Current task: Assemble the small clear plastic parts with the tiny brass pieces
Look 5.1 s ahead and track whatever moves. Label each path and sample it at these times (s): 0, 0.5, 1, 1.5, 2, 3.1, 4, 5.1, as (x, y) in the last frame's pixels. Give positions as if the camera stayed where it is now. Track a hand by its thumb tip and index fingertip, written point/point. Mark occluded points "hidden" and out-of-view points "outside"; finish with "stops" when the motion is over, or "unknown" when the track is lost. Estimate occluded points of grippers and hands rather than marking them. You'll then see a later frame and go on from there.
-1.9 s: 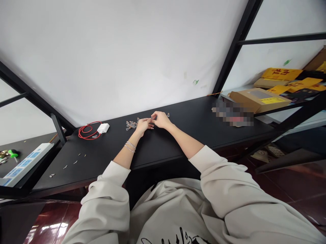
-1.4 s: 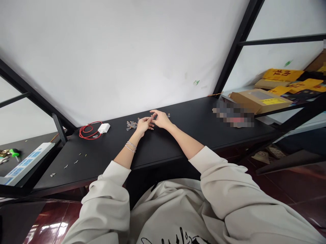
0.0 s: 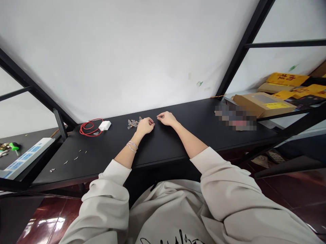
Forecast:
left hand: (154, 125)/(154, 123) (154, 117)/(153, 119) (154, 117)/(155, 119) (156, 118)/(154, 118) (156, 118)/(154, 118) (157, 122)/(154, 119) (155, 118)/(154, 119) (154, 124)/(154, 122)
right hand: (157, 118)/(157, 118) (153, 119)/(153, 122) (162, 121)/(161, 119) (156, 117)/(157, 117) (154, 117)/(155, 116) (155, 122)/(155, 119) (153, 117)/(152, 116) (164, 112)/(163, 112)

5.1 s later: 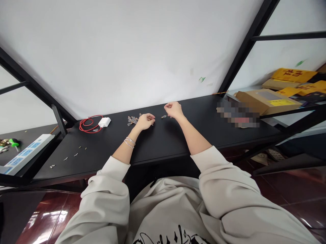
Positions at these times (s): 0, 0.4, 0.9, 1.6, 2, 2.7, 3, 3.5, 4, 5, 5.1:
small clear plastic part: (164, 117) (161, 117) (161, 116) (161, 115) (154, 116) (153, 115) (153, 115) hidden hidden hidden hidden
left hand: (154, 121)/(155, 119) (154, 121)/(155, 120) (153, 121)/(154, 117) (152, 119)/(154, 118) (154, 116)/(154, 118) (156, 114)/(155, 116) (155, 114)/(153, 116) (146, 115)/(145, 114) (134, 120)/(135, 119) stops
right hand: (165, 109)/(164, 109) (163, 118)/(161, 115) (161, 117)/(160, 116) (161, 116)/(160, 115) (155, 117)/(153, 115) (153, 120)/(153, 115) (153, 120)/(152, 116) stops

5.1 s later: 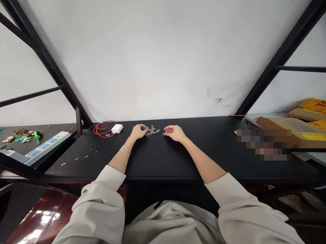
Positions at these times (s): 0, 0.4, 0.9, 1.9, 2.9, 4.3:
right hand: (165, 134)/(164, 131) (160, 129)/(159, 126) (158, 129)/(157, 126) (162, 130)/(158, 128) (157, 131)/(155, 129) (158, 133)/(151, 127)

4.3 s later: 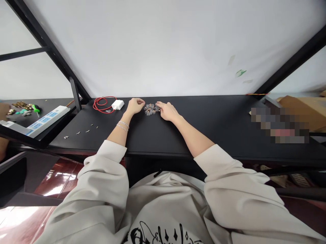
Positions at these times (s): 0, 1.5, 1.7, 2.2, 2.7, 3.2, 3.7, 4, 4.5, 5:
pile of small clear plastic parts: (151, 109) (150, 106) (149, 106) (150, 107) (150, 106) (150, 107) (150, 106) (148, 106) (144, 110) (144, 110)
left hand: (144, 105)/(145, 104) (155, 108)/(155, 105) (153, 108)/(153, 105) (155, 108)/(153, 108) (154, 108)/(153, 108) (156, 109)/(151, 110) (155, 107)/(150, 109) (153, 107)/(148, 108) (143, 106)/(144, 107) (147, 105)/(144, 107)
right hand: (162, 111)/(154, 104) (165, 108)/(161, 103) (167, 108)/(163, 102) (166, 107)/(164, 103) (160, 106)/(162, 103) (163, 106)/(162, 100) (164, 107)/(161, 104) (164, 107)/(162, 103) stops

